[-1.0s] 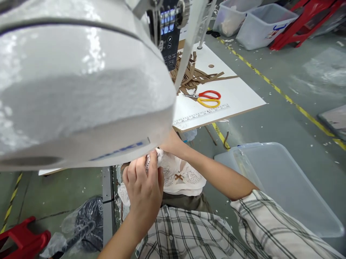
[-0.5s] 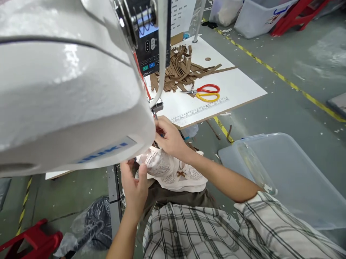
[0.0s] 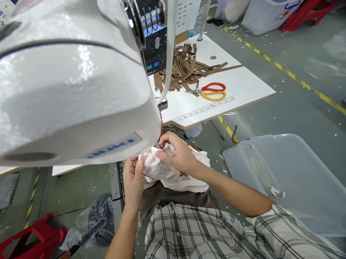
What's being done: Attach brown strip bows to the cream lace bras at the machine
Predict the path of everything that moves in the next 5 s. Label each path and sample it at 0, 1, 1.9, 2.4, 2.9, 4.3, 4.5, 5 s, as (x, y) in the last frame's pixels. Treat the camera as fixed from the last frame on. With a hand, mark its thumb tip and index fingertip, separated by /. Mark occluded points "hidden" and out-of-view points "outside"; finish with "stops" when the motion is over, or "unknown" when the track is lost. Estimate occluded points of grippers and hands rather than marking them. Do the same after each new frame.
cream lace bra: (154, 164) (173, 176) (174, 180) (177, 201) (175, 197) (136, 193) stops
left hand: (140, 159)/(143, 157) (165, 173)/(171, 171) (157, 214)/(160, 232) (140, 166)/(150, 170) (161, 181)/(166, 193) (160, 188)/(159, 178) (169, 181)/(165, 174) (160, 184)/(163, 172)
right hand: (155, 152)/(161, 147) (181, 175)/(177, 174) (189, 183)/(186, 189) (174, 212)/(165, 207) (170, 204)/(175, 209) (217, 161)/(215, 154) (187, 166)/(185, 155) (187, 132)/(185, 127)

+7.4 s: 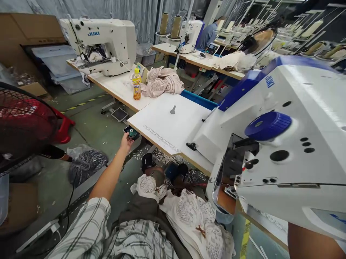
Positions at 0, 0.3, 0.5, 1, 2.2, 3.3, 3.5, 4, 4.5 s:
metal bobbin case: hidden hidden hidden hidden hidden (224, 227) (224, 218) (205, 207) (234, 235)
small metal bobbin: hidden hidden hidden hidden hidden hidden (238, 231) (268, 210) (293, 192)
left hand: (130, 131)/(130, 131) (126, 128)/(124, 127) (133, 122)/(130, 121) (168, 182)/(169, 179) (235, 208)/(227, 186) (226, 232)/(228, 227) (226, 223)/(224, 215) (210, 213)/(201, 203) (234, 241)/(236, 232)

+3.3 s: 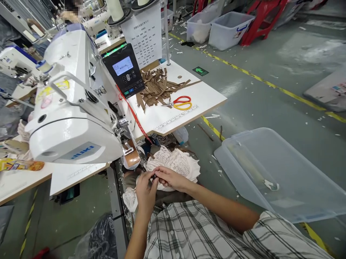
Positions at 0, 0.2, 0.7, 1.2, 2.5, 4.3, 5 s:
thread snips on a red cord: hidden hidden hidden hidden hidden (164, 172) (168, 179)
metal bobbin case: (152, 178) (146, 173) (141, 180) (155, 176) (153, 178) hidden hidden
small metal bobbin: hidden (160, 167) (160, 134) (160, 108) stops
small metal bobbin: hidden hidden hidden (162, 171) (155, 178) hidden hidden
left hand: (156, 178)/(155, 172) (148, 176)/(147, 171) (143, 180)/(141, 178) (158, 179)/(155, 173) (154, 180)/(150, 171) (143, 206)/(142, 180) (152, 197)/(145, 174)
right hand: (155, 171)/(154, 176) (158, 160)/(159, 167) (154, 108)/(157, 108) (167, 156)/(154, 161) (157, 174)/(159, 178) (153, 184)/(155, 181) (165, 171)/(162, 180)

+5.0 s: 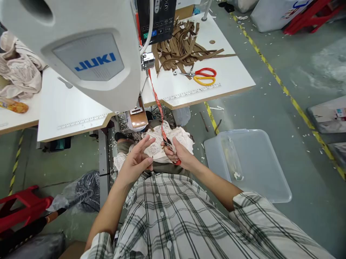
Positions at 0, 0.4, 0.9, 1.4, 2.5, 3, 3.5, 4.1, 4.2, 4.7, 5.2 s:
cream lace bra: (120, 161) (120, 161) (120, 161) (120, 161) (120, 161) (120, 161) (120, 161) (120, 161) (120, 161) (136, 172) (131, 192)
thread snips on a red cord: (170, 147) (163, 153) (165, 149) (165, 150) (168, 146) (159, 136) (151, 130) (191, 123) hidden hidden hidden
metal bobbin case: hidden (151, 156) (151, 153) (153, 151) (151, 154) (146, 141) hidden hidden hidden hidden hidden
left hand: (153, 159)/(150, 136) (153, 160)/(149, 136) (152, 157)/(149, 150) (151, 154)/(151, 149) (152, 155)/(148, 150) (146, 136)/(146, 135) (135, 122)/(132, 124) (134, 129)/(131, 126) (126, 136)/(125, 135) (132, 179)/(131, 184) (123, 213)/(123, 217)
right hand: (170, 138)/(162, 147) (155, 154)/(153, 158) (154, 152)/(155, 156) (154, 154)/(157, 158) (158, 147)/(159, 149) (148, 142)/(145, 140) (138, 122)/(140, 122) (195, 115)/(192, 122) unknown

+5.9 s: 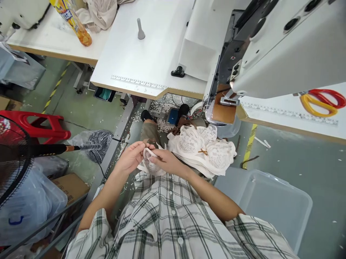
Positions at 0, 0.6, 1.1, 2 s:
cream lace bra: (151, 161) (169, 149) (197, 137) (187, 141)
left hand: (146, 145)/(148, 147) (85, 95)/(88, 94) unknown
right hand: (149, 158)/(151, 162) (195, 150)/(188, 152) (245, 134)/(237, 134) (232, 129)/(221, 133)

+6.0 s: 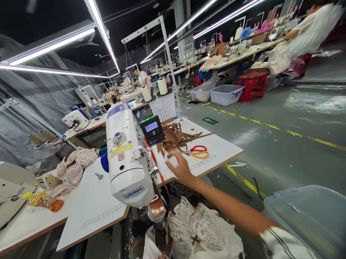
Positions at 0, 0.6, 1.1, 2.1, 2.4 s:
brown fabric strip: (162, 150) (169, 241) (183, 238) (174, 233) (176, 236)
right hand: (164, 165)/(165, 159) outside/(180, 257) (188, 241)/(185, 240) (184, 254)/outside outside

